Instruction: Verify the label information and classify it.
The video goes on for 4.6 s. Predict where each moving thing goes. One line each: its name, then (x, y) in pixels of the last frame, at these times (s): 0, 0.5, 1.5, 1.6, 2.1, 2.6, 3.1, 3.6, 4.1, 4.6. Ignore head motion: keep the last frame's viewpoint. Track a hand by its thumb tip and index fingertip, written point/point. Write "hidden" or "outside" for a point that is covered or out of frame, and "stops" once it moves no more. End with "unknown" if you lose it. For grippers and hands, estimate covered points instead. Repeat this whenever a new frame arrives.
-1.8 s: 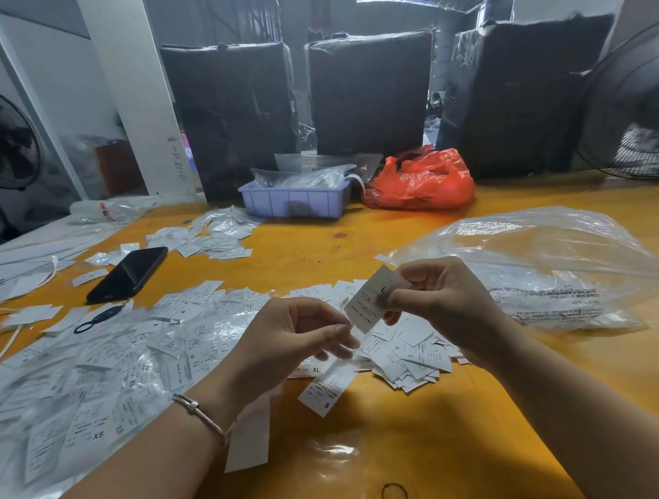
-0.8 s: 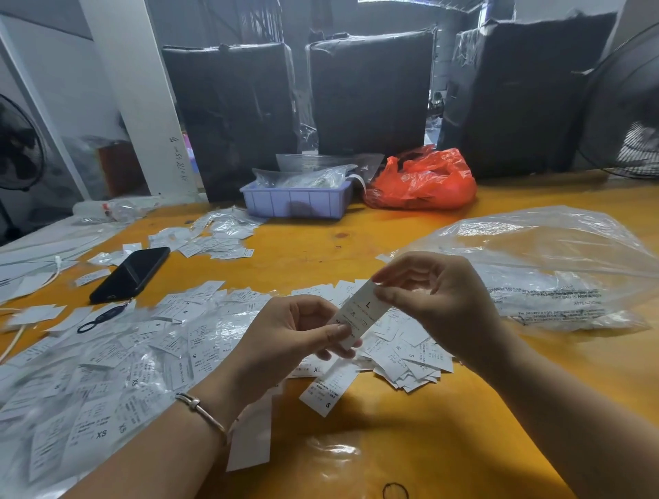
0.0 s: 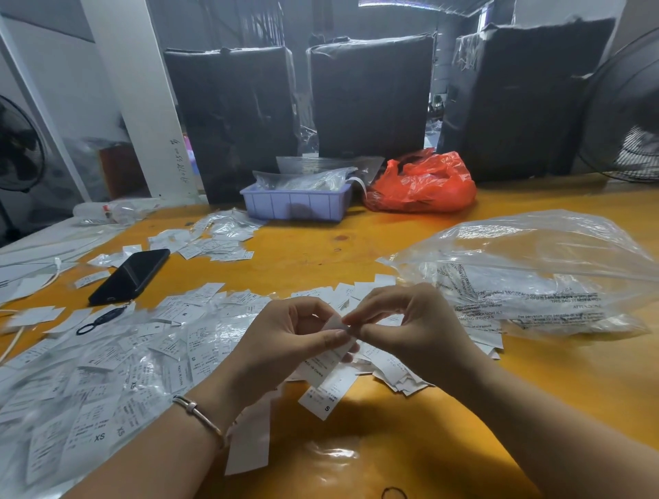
white size L label: (325, 352) (292, 318) hidden hidden hidden hidden hidden hidden hidden hidden
white size S label: hidden hidden hidden hidden hidden hidden (421, 330) (423, 330) (397, 309) (377, 290)
small clear plastic sleeve: (324, 354) (291, 324) hidden hidden hidden hidden hidden hidden hidden hidden
small clear plastic sleeve: hidden hidden hidden hidden (435, 291) (350, 337) (331, 324) (331, 333) (340, 333) (339, 336)
left hand: (349, 337)/(347, 328) (295, 302)/(311, 294) (299, 320)/(315, 323) (301, 321)/(316, 322) (317, 316)/(330, 310) (337, 326)/(353, 309) (336, 325)/(336, 318) (325, 330)/(331, 326) (329, 321)/(322, 320) (339, 324)/(339, 322)
right hand: (353, 325)/(343, 319) (484, 284)/(472, 283) (477, 280)/(481, 279) (479, 283)/(476, 289) (438, 273)/(436, 271) (363, 334)/(360, 315) (412, 354)/(399, 321) (428, 328)/(412, 311) (426, 313)/(412, 308) (387, 296)/(381, 273)

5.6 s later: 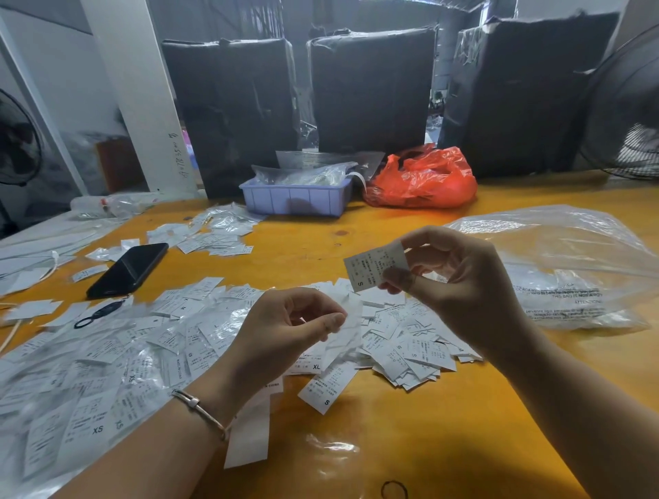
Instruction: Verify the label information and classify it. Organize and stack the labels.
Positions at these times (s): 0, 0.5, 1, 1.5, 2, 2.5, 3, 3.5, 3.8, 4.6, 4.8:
white size S label: (376, 266) (371, 279) (365, 318) (352, 313) (336, 327) (333, 346) (292, 323) hidden hidden hidden hidden
small clear plastic sleeve: (343, 329) (342, 332) (338, 342) (339, 341) (330, 344) (331, 348) (292, 328) (284, 343) hidden hidden hidden
small clear plastic sleeve: hidden hidden hidden hidden hidden hidden hidden hidden hidden (448, 281) (353, 326)
left hand: (341, 319)/(345, 320) (343, 321)/(345, 320) (349, 325)/(350, 324) (347, 320)/(346, 304) (345, 323)/(344, 297) (350, 324)/(348, 303) (296, 289)/(304, 293) (284, 304)/(284, 291) (304, 303)/(309, 297) (325, 304)/(330, 298) (355, 319)/(344, 265)
right hand: (383, 276)/(389, 256) (377, 285)/(379, 269) (372, 310)/(374, 310) (371, 301)/(370, 291) (356, 322)/(356, 314) (354, 323)/(343, 318) (498, 284)/(482, 275) (488, 278)/(486, 285) (493, 282)/(482, 287) (452, 261)/(448, 266) (383, 322)/(359, 316)

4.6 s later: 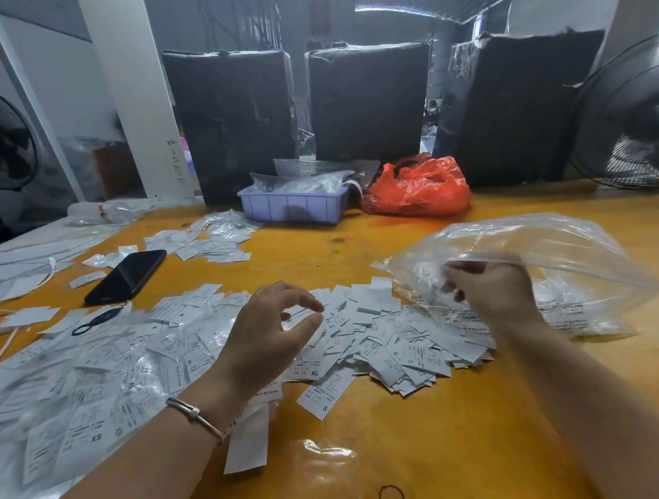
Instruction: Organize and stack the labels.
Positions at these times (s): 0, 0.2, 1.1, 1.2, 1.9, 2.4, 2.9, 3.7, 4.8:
white size S label: hidden hidden (414, 353) (412, 348) (402, 274) (357, 283) (357, 283) (354, 314) (332, 356)
small clear plastic sleeve: (443, 288) (351, 333) (328, 325) (330, 330) (337, 330) (341, 337) (341, 336) (337, 348) (331, 358)
left hand: (323, 311)/(328, 305) (352, 326)/(342, 273) (329, 323)/(324, 318) (327, 326)/(325, 321) (334, 323)/(334, 320) (347, 329)/(341, 324) (346, 326)/(340, 324) (347, 326)/(346, 329) (345, 339)/(343, 331)
right hand: (447, 269)/(443, 274) (379, 328)/(357, 323) (416, 375)/(413, 341) (415, 367)/(405, 335) (389, 292)/(390, 282) (371, 286)/(360, 292) (373, 288)/(361, 295) (365, 302)/(359, 284) (349, 336)/(338, 335)

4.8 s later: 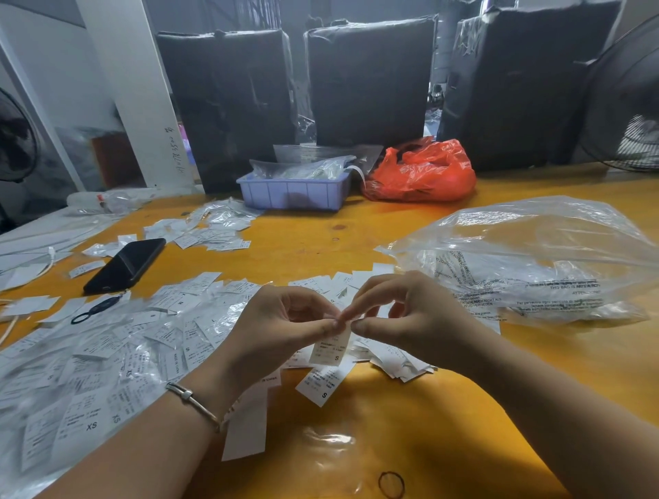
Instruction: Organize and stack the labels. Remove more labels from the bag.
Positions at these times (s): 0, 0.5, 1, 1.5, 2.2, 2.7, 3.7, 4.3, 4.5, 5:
white size S label: (332, 343) (295, 326) hidden hidden hidden hidden hidden hidden hidden hidden
white size M label: hidden hidden hidden hidden hidden hidden (407, 337) (385, 268) (367, 280) (367, 293)
small clear plastic sleeve: (331, 345) (294, 330) (284, 339) hidden hidden hidden hidden hidden hidden hidden
small clear plastic sleeve: hidden hidden hidden hidden (475, 269) (353, 322) (335, 320) (337, 323) stops
left hand: (344, 325)/(343, 317) (307, 297)/(311, 300) (270, 313)/(288, 309) (295, 300)/(309, 297) (303, 301)/(316, 300) (357, 330)/(349, 268) (332, 310)/(332, 310) (344, 317)/(336, 305) (345, 319)/(336, 309) (346, 316)/(338, 301)
right hand: (349, 322)/(337, 321) (459, 270)/(443, 271) (475, 286)/(492, 276) (497, 257)/(494, 267) (487, 248)/(479, 255) (371, 316)/(366, 316) (405, 368)/(433, 347) (384, 282)/(389, 270) (367, 290)/(374, 283) (363, 301)/(367, 295)

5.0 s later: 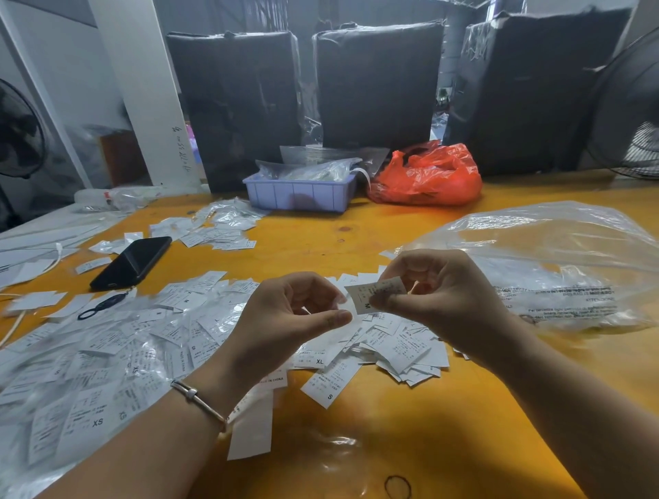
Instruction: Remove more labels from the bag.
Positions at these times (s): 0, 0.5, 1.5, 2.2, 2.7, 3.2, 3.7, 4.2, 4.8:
white size M label: (375, 295) (372, 317) (348, 344) (347, 341) (292, 334) hidden hidden hidden hidden
small clear plastic sleeve: (345, 327) (348, 339) (346, 346) (346, 341) (291, 337) (283, 336) hidden hidden hidden
left hand: (354, 318)/(345, 303) (359, 331)/(354, 321) (358, 326)/(354, 305) (359, 328)/(358, 289) (291, 305)/(300, 310) (270, 301)/(283, 302) (305, 310)/(325, 301) (313, 312)/(333, 310) (352, 306)/(349, 287)
right hand: (371, 303)/(376, 298) (371, 324)/(369, 320) (361, 317)/(355, 315) (374, 314)/(372, 300) (394, 327)/(400, 297) (420, 292)/(424, 299) (504, 287)/(501, 290) (494, 283)/(495, 284) (391, 297)/(401, 294)

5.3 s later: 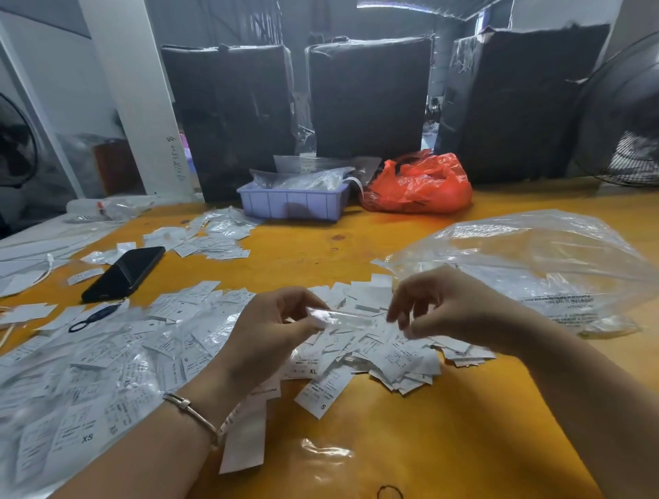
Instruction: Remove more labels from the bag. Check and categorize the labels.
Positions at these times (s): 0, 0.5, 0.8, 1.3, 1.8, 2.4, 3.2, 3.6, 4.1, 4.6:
white size XS label: (393, 359) (399, 357) (396, 351) (392, 304) (351, 335) (371, 305) (383, 269) (383, 270) (365, 324) (381, 275)
small clear plastic sleeve: (340, 321) (335, 330) (335, 330) (334, 329) (332, 324) (349, 340) (348, 327) (348, 328) (345, 341) (350, 333)
left hand: (330, 319)/(332, 317) (321, 326)/(319, 316) (333, 327)/(335, 317) (334, 324)/(328, 322) (333, 315)/(328, 307) (347, 331)/(344, 335) (344, 327)/(345, 325) (346, 330)/(343, 326) (348, 338)/(345, 331) (348, 336)/(346, 327)
right hand: (405, 332)/(386, 320) (399, 372)/(395, 340) (397, 361)/(399, 339) (392, 313)/(396, 299) (345, 330)/(344, 335) (372, 310)/(361, 290) (382, 280)/(378, 222) (385, 278)/(374, 230) (358, 318)/(361, 319) (376, 279)/(373, 226)

